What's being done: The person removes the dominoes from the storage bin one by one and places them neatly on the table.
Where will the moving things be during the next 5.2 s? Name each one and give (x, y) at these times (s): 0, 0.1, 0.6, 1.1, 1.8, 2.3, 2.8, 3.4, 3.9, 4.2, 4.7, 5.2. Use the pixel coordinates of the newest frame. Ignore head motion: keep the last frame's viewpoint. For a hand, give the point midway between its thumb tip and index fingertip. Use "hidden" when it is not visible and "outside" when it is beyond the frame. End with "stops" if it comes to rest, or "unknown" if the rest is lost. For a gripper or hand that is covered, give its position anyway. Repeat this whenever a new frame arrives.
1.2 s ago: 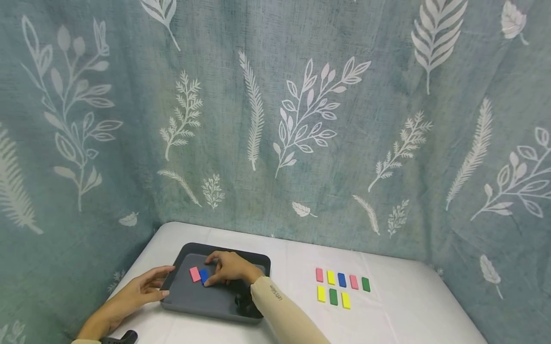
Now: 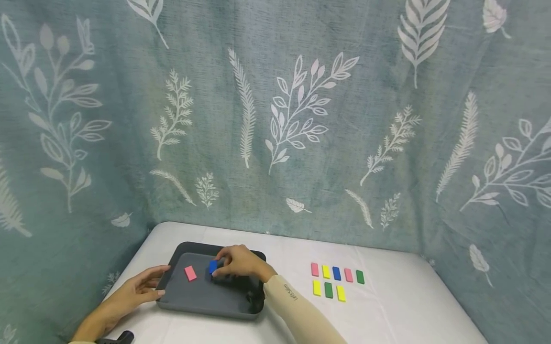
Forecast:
blue domino: (213, 268) (217, 266) (244, 259) (270, 258) (300, 263) (316, 268) (330, 274) (347, 283) (352, 287) (353, 290) stops
right hand: (224, 264) (228, 263) (252, 258) (277, 258) (307, 263) (322, 266) (335, 272) (352, 279) (357, 284) (358, 287) (356, 290) (357, 278)

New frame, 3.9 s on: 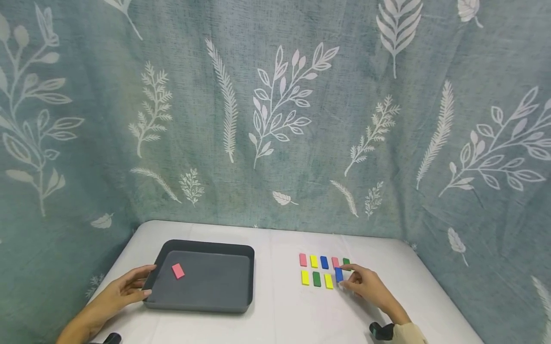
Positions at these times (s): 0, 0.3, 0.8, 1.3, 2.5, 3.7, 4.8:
right hand: (344, 272) (344, 275) (343, 278) (344, 267) (284, 241) (231, 244) (206, 254)

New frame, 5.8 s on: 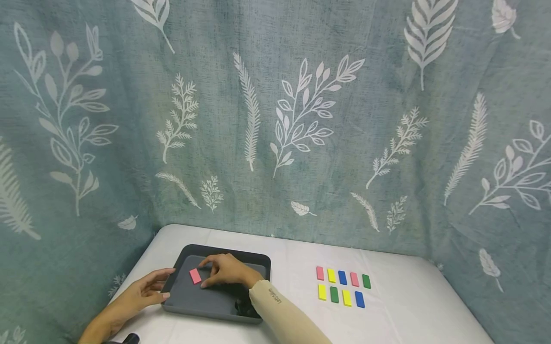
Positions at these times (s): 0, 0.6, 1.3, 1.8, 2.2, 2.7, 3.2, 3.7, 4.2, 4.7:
pink domino: (195, 276) (195, 276) (199, 276) (211, 267) (220, 263) (237, 260) (255, 258) (277, 256) (305, 259) (330, 268)
right hand: (210, 272) (206, 272) (209, 273) (221, 264) (229, 261) (245, 257) (262, 256) (284, 255) (311, 258) (335, 266)

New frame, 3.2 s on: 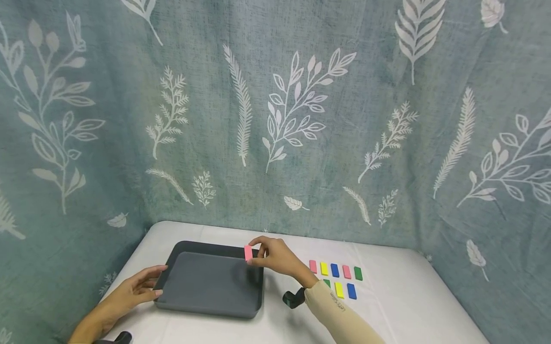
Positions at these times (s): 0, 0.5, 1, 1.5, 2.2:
pink domino: (248, 253) (270, 252) (298, 254) (323, 262) (352, 277)
right hand: (255, 252) (277, 250) (304, 252) (327, 260) (356, 273)

